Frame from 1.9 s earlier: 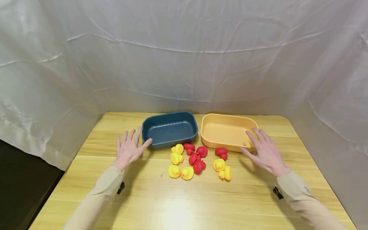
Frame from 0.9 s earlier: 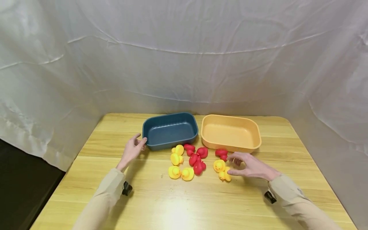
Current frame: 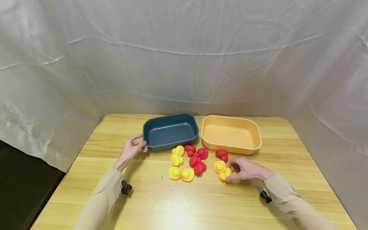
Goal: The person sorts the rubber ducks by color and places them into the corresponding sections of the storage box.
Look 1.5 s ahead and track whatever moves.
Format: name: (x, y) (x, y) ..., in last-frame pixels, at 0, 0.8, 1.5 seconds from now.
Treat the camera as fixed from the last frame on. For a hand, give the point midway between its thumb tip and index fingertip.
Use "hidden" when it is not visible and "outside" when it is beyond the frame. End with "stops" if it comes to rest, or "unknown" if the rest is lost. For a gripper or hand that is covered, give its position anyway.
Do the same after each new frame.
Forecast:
yellow rubber duck: (225, 174) (227, 168) (217, 146)
right hand: (228, 175) (228, 170) (219, 148)

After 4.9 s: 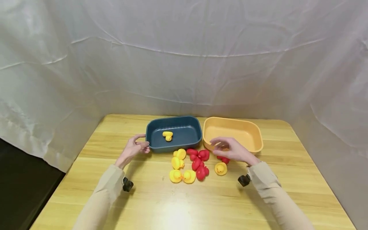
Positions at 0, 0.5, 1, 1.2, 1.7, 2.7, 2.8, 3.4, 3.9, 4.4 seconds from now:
yellow rubber duck: (221, 169) (221, 169) (221, 169) (221, 169) (220, 169) (217, 169) (217, 169) (213, 165) (209, 160) (203, 155)
right hand: (212, 149) (222, 160) (223, 166) (223, 167) (222, 168) (216, 169) (216, 169) (214, 165) (211, 160) (205, 154)

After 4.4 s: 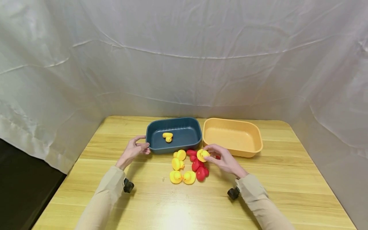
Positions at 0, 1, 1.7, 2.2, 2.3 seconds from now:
yellow rubber duck: (203, 155) (188, 140) (176, 138) (169, 138) (168, 138)
right hand: (204, 155) (188, 140) (175, 138) (168, 137) (167, 138)

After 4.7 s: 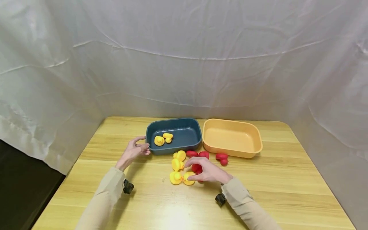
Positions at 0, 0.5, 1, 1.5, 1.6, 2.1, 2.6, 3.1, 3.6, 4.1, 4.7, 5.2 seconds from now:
yellow rubber duck: (189, 178) (189, 178) (189, 178) (189, 178) (189, 177) (188, 175) (187, 171) (186, 164) (186, 158) (186, 151) (187, 140) (186, 136)
right hand: (187, 173) (188, 178) (188, 179) (187, 178) (187, 178) (187, 175) (186, 170) (186, 164) (186, 158) (187, 151) (186, 141) (186, 136)

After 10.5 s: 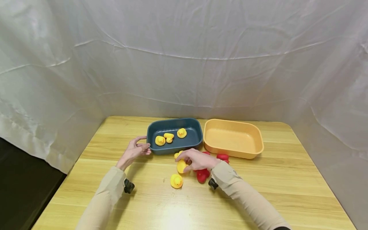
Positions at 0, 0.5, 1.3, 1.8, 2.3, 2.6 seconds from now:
yellow rubber duck: (182, 166) (180, 160) (181, 146) (183, 139) stops
right hand: (180, 167) (179, 162) (181, 146) (182, 139) stops

